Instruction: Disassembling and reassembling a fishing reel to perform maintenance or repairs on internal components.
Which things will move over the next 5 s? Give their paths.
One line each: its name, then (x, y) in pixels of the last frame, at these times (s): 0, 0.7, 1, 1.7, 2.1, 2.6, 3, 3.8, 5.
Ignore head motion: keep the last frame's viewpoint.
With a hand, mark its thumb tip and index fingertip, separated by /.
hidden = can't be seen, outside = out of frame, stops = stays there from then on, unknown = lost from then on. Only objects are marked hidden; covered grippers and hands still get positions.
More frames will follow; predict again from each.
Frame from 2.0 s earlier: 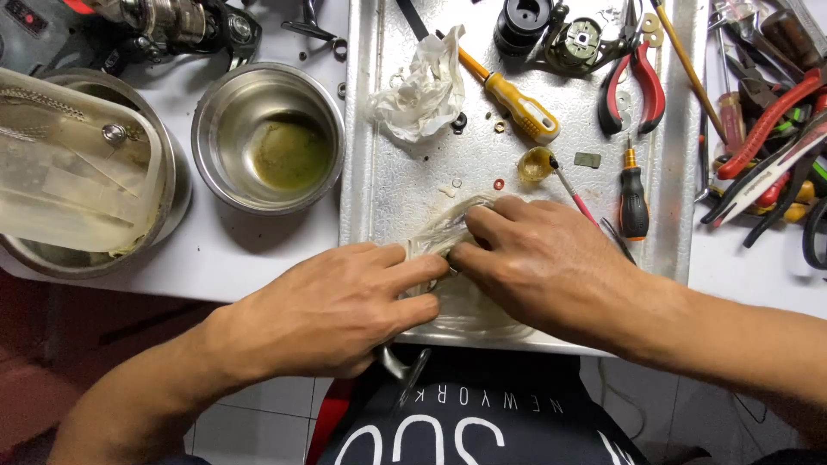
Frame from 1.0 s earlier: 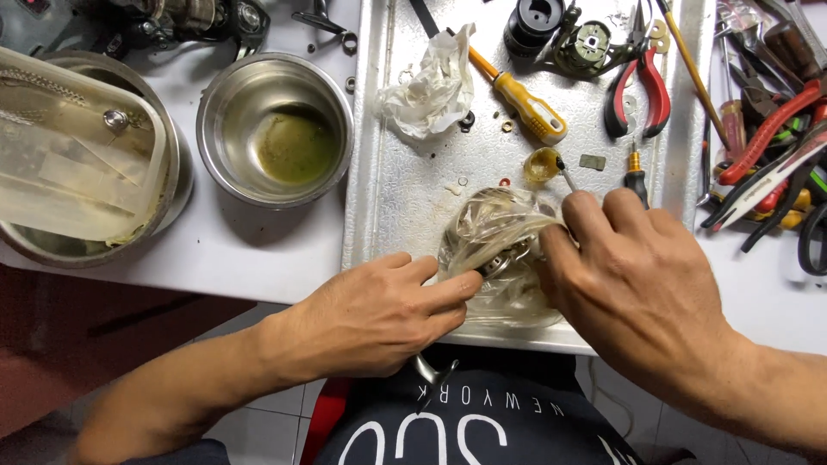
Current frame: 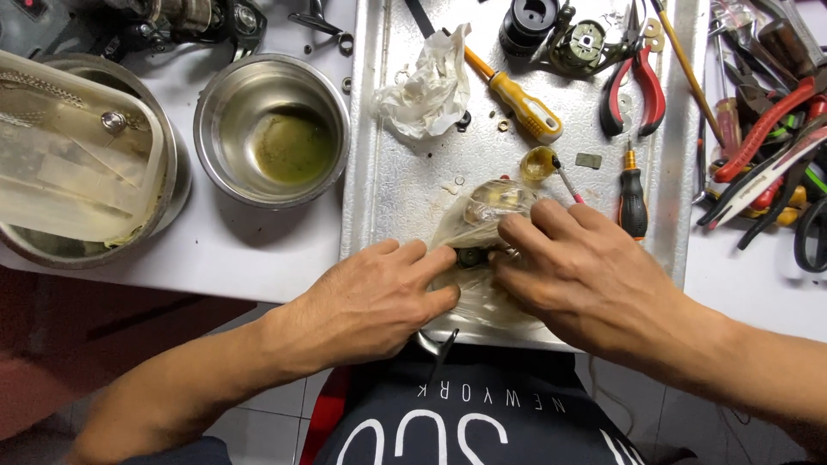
dark fishing reel body with T-shaped foot: (433, 342) (433, 327) (435, 326) (433, 327) (433, 327) (435, 327) (436, 328) (449, 269) (495, 153)
clear plastic bag of reel parts: (488, 252) (489, 244) (493, 247) (489, 248) (476, 242) (476, 246) (467, 238) (490, 285) (490, 285)
small metal reel bearing: hidden hidden hidden hidden hidden hidden hidden (495, 238) (591, 260)
left hand: (425, 303)/(436, 296) (417, 277)/(459, 253) (423, 284)/(462, 268) (423, 277)/(442, 274) (429, 273)/(441, 269) (429, 276)/(438, 272) (430, 277)/(441, 271) (452, 259)/(476, 235) (566, 97)/(569, 135)
right hand: (519, 284)/(505, 265) (500, 247)/(504, 247) (519, 270)/(496, 249) (499, 252)/(503, 239) (487, 245)/(481, 236) (485, 240)/(497, 241) (479, 229)/(490, 233) (518, 254)/(512, 240) (579, 270)/(604, 237)

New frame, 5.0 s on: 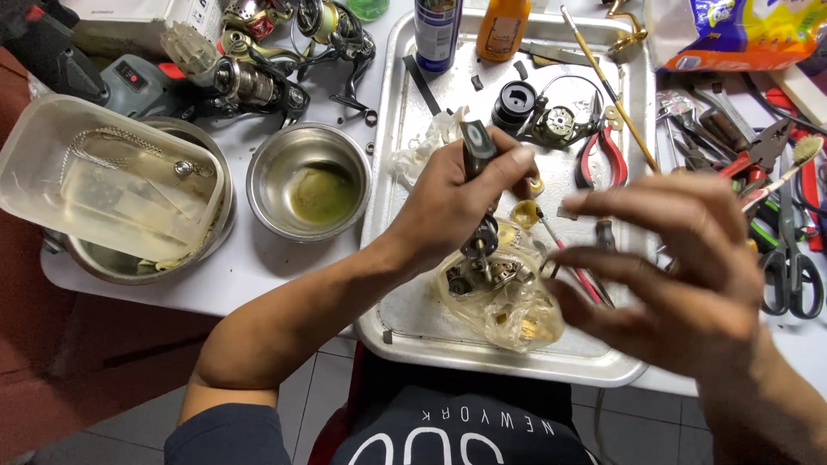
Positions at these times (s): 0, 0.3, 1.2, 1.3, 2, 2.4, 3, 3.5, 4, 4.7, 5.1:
dark fishing reel body with T-shaped foot: (481, 194) (476, 193) (469, 161) (467, 162) (477, 166) (473, 166) (474, 165) (464, 161) (453, 199) (467, 242) (466, 235)
clear plastic bag of reel parts: (501, 292) (501, 292) (501, 292) (501, 292) (501, 292) (501, 292) (501, 292) (501, 292) (469, 280) (487, 282) (483, 276)
small metal reel bearing: (549, 269) (503, 269) (477, 229) (476, 229) (480, 233) (478, 234) (478, 236) (505, 264) (471, 259) hidden hidden
left hand: (528, 156)/(534, 182) (515, 141)/(525, 174) (510, 144)/(497, 178) (508, 143)/(495, 179) (498, 160)/(506, 188) (493, 161)/(504, 189) (492, 169)/(499, 177) (485, 157)/(490, 167) (468, 217)/(439, 214) (456, 249)/(438, 238) (453, 242)/(443, 228)
right hand: (542, 277)/(557, 251) (503, 275)/(514, 257) (476, 233)/(487, 228) (479, 232)/(485, 226) (486, 240)/(490, 227) (482, 254)/(486, 230) (483, 252)/(483, 230) (507, 276)/(520, 249) (488, 276)/(475, 255) (505, 299)/(506, 278) (483, 290)/(484, 244)

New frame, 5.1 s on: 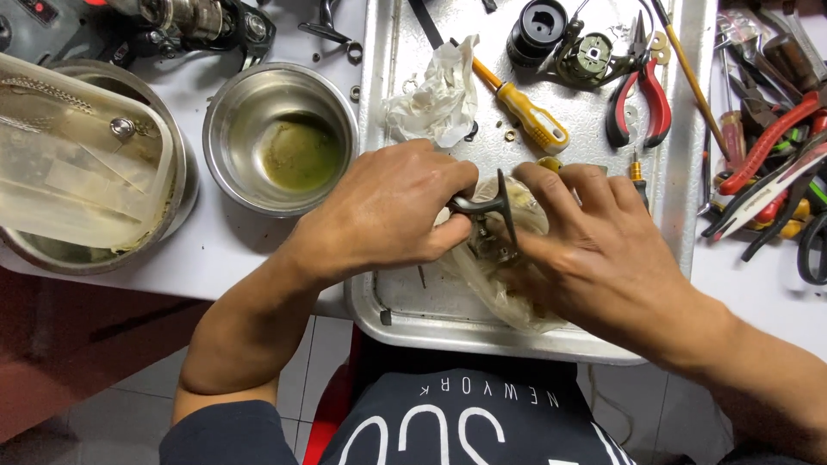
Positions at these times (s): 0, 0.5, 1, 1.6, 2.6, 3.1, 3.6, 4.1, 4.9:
dark fishing reel body with T-shaped foot: (478, 208) (501, 213) (509, 211) (497, 209) (493, 227) (495, 222) (497, 216) (504, 219) (501, 208)
clear plastic bag of reel parts: (501, 265) (520, 273) (525, 270) (511, 271) (512, 276) (513, 279) (522, 272) (528, 272) (515, 261)
left hand: (463, 217)/(450, 198) (495, 239)/(495, 189) (503, 222)/(484, 200) (483, 226)/(483, 185) (479, 239)/(475, 195) (481, 235)/(479, 193) (489, 230)/(478, 195) (492, 238)/(494, 187) (481, 219)/(477, 191)
right hand: (497, 274)/(501, 220) (543, 298)/(522, 263) (545, 309)/(525, 283) (525, 294)/(512, 273) (510, 298)/(494, 254) (510, 304)/(493, 256) (516, 308)/(523, 261) (536, 295)/(550, 231) (530, 285)/(511, 262)

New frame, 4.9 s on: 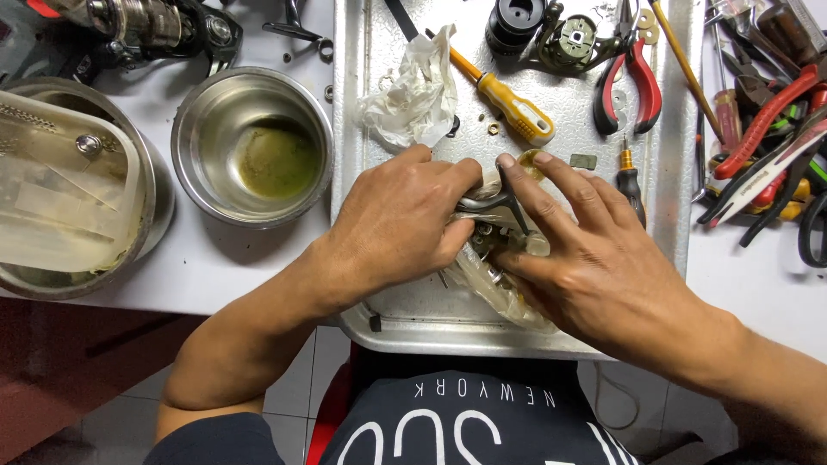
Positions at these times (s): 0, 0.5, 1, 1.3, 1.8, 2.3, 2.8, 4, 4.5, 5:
dark fishing reel body with T-shaped foot: (483, 207) (471, 212) (470, 206) (472, 211) (474, 205) (472, 207) (470, 211) (473, 226) (466, 226) (498, 222)
clear plastic bag of reel parts: (500, 262) (499, 262) (495, 257) (495, 257) (505, 257) (492, 257) (495, 257) (501, 270) (487, 274) (520, 277)
left hand: (464, 219)/(458, 190) (449, 227)/(460, 184) (451, 220)/(469, 167) (449, 223)/(467, 171) (459, 222)/(481, 156) (449, 224)/(490, 156) (457, 227)/(497, 149) (455, 242)/(470, 201) (446, 240)/(473, 189) (491, 243)/(493, 199)
right hand: (517, 286)/(497, 262) (508, 263)/(530, 248) (504, 252)/(535, 246) (502, 262)/(510, 237) (523, 266)/(531, 230) (510, 234)/(527, 216) (504, 228)/(483, 182) (512, 290)/(523, 278) (499, 300)/(506, 282) (541, 271)/(581, 246)

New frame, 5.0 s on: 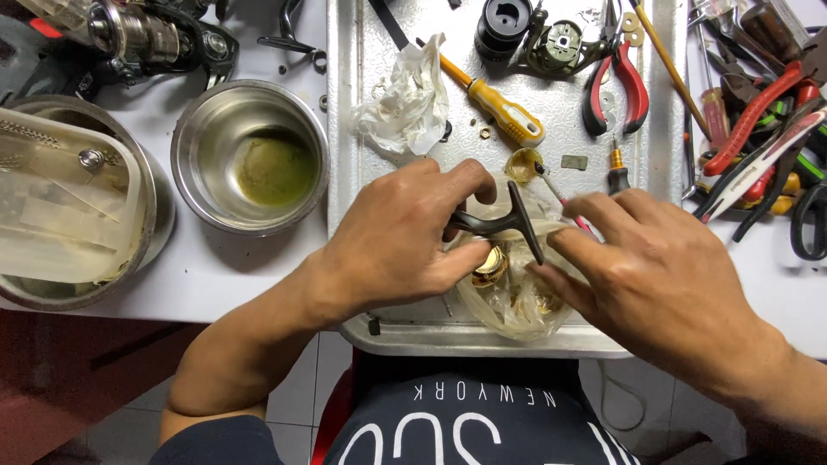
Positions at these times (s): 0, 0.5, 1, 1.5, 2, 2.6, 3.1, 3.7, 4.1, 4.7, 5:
dark fishing reel body with T-shaped foot: (488, 225) (501, 221) (487, 211) (483, 207) (487, 205) (499, 213) (502, 217) (501, 219) (498, 213) (505, 226) (506, 227)
clear plastic bag of reel parts: (513, 278) (522, 273) (508, 276) (515, 269) (517, 257) (524, 248) (535, 258) (531, 248) (528, 254) (532, 269) (534, 273)
yellow-handled screwdriver: (500, 108) (500, 108) (500, 108) (500, 108) (516, 92) (523, 80) stops
small pink-handled brush: (569, 207) (569, 207) (569, 207) (569, 207) (563, 176) (579, 174) (596, 171) stops
left hand: (482, 245)/(483, 202) (494, 237)/(488, 208) (479, 227)/(480, 194) (479, 218)/(475, 194) (475, 210)/(476, 199) (489, 216)/(486, 206) (490, 224)/(493, 206) (496, 231)/(495, 207) (490, 226)/(491, 202) (500, 238)/(496, 213) (499, 237)/(496, 211)
right hand: (533, 271)/(571, 246) (555, 258)/(530, 229) (543, 265)/(491, 227) (550, 274)/(554, 254) (568, 238)/(588, 251) (559, 200)/(595, 228) (548, 247)/(555, 223) (547, 218)/(546, 207) (559, 232)/(576, 241) (548, 245)/(590, 263) (558, 252)/(585, 259)

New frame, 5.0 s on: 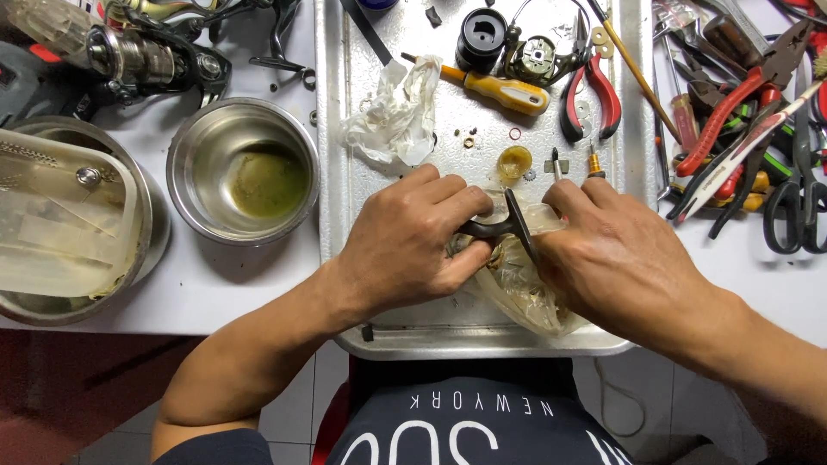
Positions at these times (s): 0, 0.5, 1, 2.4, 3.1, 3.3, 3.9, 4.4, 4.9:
dark fishing reel body with T-shaped foot: (488, 229) (480, 221) (487, 243) (455, 305) (423, 312) (422, 300) (426, 291) (424, 292) (426, 311)
clear plastic bag of reel parts: (519, 274) (515, 271) (517, 276) (490, 243) (455, 255) (456, 252) (449, 253) (445, 244) (442, 243)
left hand: (482, 239)/(478, 215) (478, 230)/(473, 208) (484, 255)/(486, 218) (430, 299)/(468, 251) (402, 309)/(392, 295) (404, 305)/(391, 289) (401, 284)/(410, 263) (399, 280)/(412, 258) (397, 308)/(425, 278)
right hand: (541, 253)/(567, 259) (532, 261)/(528, 240) (539, 305)/(545, 268) (500, 284)/(546, 269) (468, 278)/(450, 260) (479, 267)/(461, 249) (490, 290)/(458, 265) (465, 271)/(472, 251) (466, 297)/(476, 240)

